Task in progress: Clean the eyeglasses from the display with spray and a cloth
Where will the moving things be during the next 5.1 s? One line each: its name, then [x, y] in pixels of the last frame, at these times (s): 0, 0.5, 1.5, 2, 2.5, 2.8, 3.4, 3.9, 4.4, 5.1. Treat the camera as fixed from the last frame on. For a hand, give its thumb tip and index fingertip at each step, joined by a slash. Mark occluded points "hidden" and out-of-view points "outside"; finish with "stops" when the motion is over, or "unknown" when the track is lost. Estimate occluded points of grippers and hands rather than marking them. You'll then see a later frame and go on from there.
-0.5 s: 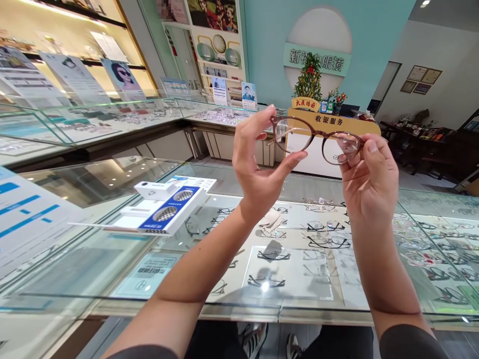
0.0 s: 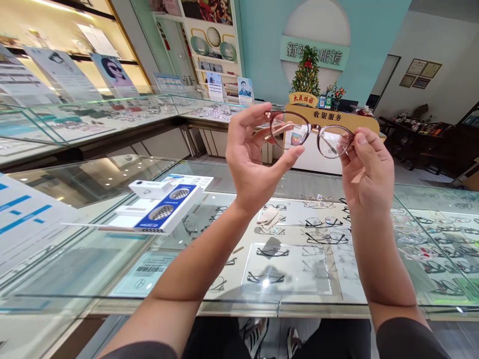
brown round-frame eyeglasses: [313, 135] [300, 135] [303, 179] [306, 197] [316, 210] [316, 212] stops
thin metal-frame eyeglasses: hidden hidden hidden hidden [313, 198] [313, 198] [314, 199] [310, 178] [281, 200] [285, 199]
left hand: [301, 155]/[268, 95] [291, 147]/[274, 98] [303, 151]/[306, 166] [186, 84]/[184, 100] [158, 76]/[170, 83] [155, 70]/[194, 86] [188, 83]/[220, 115] [298, 166]/[280, 187] [286, 197]/[278, 210] [286, 199]/[279, 206]
right hand: [354, 138]/[342, 129] [338, 143]/[329, 141] [313, 175]/[304, 175] [319, 191]/[317, 195] [324, 210]/[323, 214] [325, 210]/[323, 213] [325, 201]/[320, 208] [316, 192]/[309, 188] [289, 221]/[277, 205] [289, 199]/[288, 205]

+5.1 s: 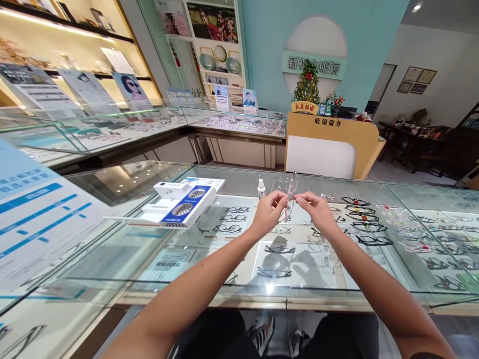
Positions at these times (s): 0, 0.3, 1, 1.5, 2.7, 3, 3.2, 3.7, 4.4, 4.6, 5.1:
thin metal-frame eyeglasses: [291, 196] [299, 202] [309, 196] [306, 198] [315, 194] [330, 184] [331, 183] [336, 183] [320, 144] [312, 151] [290, 168]
small white spray bottle: [261, 187] [261, 187] [261, 187] [261, 187] [261, 187] [261, 187] [261, 187] [261, 187] [270, 147] [266, 147] [278, 152]
left hand: [293, 196]/[286, 203] [292, 201]/[290, 208] [282, 196]/[279, 190] [290, 205]/[295, 186] [291, 199]/[288, 198] [291, 200]/[287, 201] [293, 203]/[291, 202] [267, 188]/[257, 176] [253, 108]/[272, 158] [249, 115]/[268, 167] [281, 139]/[273, 171]
right hand: [295, 196]/[294, 202] [300, 201]/[304, 207] [311, 197]/[317, 202] [307, 200]/[312, 205] [316, 193]/[317, 196] [331, 184]/[331, 186] [330, 182]/[332, 186] [341, 182]/[340, 184] [314, 141]/[322, 152] [304, 152]/[312, 161] [284, 166]/[294, 176]

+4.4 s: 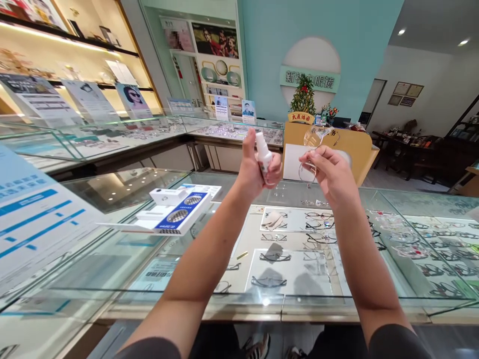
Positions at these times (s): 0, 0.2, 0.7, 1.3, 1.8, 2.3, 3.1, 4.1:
thin metal-frame eyeglasses: [312, 153] [304, 158] [284, 174] [291, 172] [312, 160] [317, 155] stops
small white spray bottle: [264, 156] [261, 156] [271, 160] [270, 159] [288, 168] [275, 159] [262, 189] [265, 186]
left hand: [250, 120]/[267, 166] [246, 127]/[264, 174] [276, 148]/[268, 178] [277, 145]/[272, 176] [306, 171]/[286, 186] [278, 165]/[278, 167] [270, 184]/[267, 181] unknown
right hand: [306, 150]/[314, 160] [297, 160]/[305, 168] [278, 173]/[288, 182] [286, 170]/[296, 178] [304, 156]/[312, 165] [313, 149]/[321, 162] stops

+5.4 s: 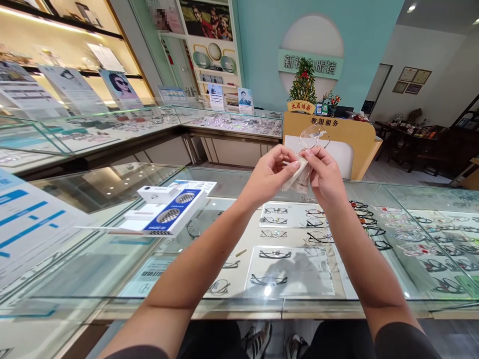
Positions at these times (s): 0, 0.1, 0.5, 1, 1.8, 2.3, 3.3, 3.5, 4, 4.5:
thin metal-frame eyeglasses: [308, 155] [308, 155] [307, 151] [306, 148] [302, 148] [298, 153] [293, 167] [293, 167] [291, 168] [287, 167]
beige cleaning cloth: [296, 173] [296, 171] [300, 171] [298, 171] [291, 171] [273, 154] [275, 161] [276, 161] [272, 157] [271, 158]
left hand: [306, 162]/[292, 164] [308, 163]/[290, 158] [312, 171]/[307, 173] [316, 166]/[307, 166] [311, 160]/[302, 168] [269, 129]/[284, 155] [294, 159]/[292, 160] [302, 166]/[295, 159] [290, 151]/[290, 159] [285, 142]/[286, 160]
right hand: [303, 148]/[308, 158] [303, 148]/[308, 158] [305, 151]/[308, 157] [303, 149]/[305, 160] [301, 148]/[302, 160] [299, 157]/[307, 164] [291, 168]/[298, 171] [291, 169]/[294, 171] [290, 169]/[293, 172] [281, 174]/[282, 177]

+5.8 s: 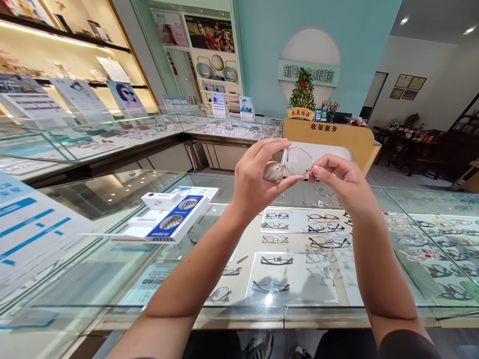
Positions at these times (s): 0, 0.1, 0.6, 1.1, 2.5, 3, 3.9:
thin metal-frame eyeglasses: [296, 164] [295, 163] [287, 144] [292, 141] [297, 137] [300, 140] [290, 140]
beige cleaning cloth: [274, 173] [272, 171] [245, 158] [249, 159] stops
left hand: [309, 180]/[291, 147] [306, 176]/[288, 145] [281, 156]/[252, 127] [281, 152]/[260, 124] [282, 155]/[266, 130] [286, 157]/[270, 132] [285, 156]/[258, 130]
right hand: [308, 164]/[312, 179] [308, 164]/[310, 176] [308, 162]/[319, 140] [317, 155]/[326, 135] [321, 155]/[329, 135] [320, 155]/[330, 135] [323, 153]/[319, 137]

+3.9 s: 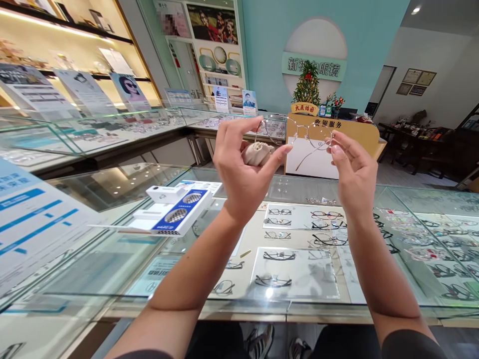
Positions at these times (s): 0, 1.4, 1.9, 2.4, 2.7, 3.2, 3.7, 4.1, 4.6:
thin metal-frame eyeglasses: [298, 134] [300, 135] [307, 136] [304, 137] [302, 137] [301, 138] [301, 138] [298, 139] [297, 140]
beige cleaning cloth: [257, 154] [253, 151] [266, 159] [266, 163] [266, 163] [265, 161] stops
left hand: [292, 151]/[265, 122] [286, 153]/[261, 115] [291, 152]/[267, 118] [295, 156]/[265, 125] [293, 158]/[261, 123] [290, 153]/[261, 122] [291, 154]/[262, 122] [294, 158]/[259, 118] [294, 155]/[258, 116]
right hand: [331, 148]/[327, 132] [339, 148]/[338, 129] [350, 144]/[346, 135] [343, 140]/[338, 136] [342, 142]/[340, 137] [342, 140]/[334, 140] [341, 141]/[335, 139] [337, 140]/[330, 142] [335, 144]/[331, 141]

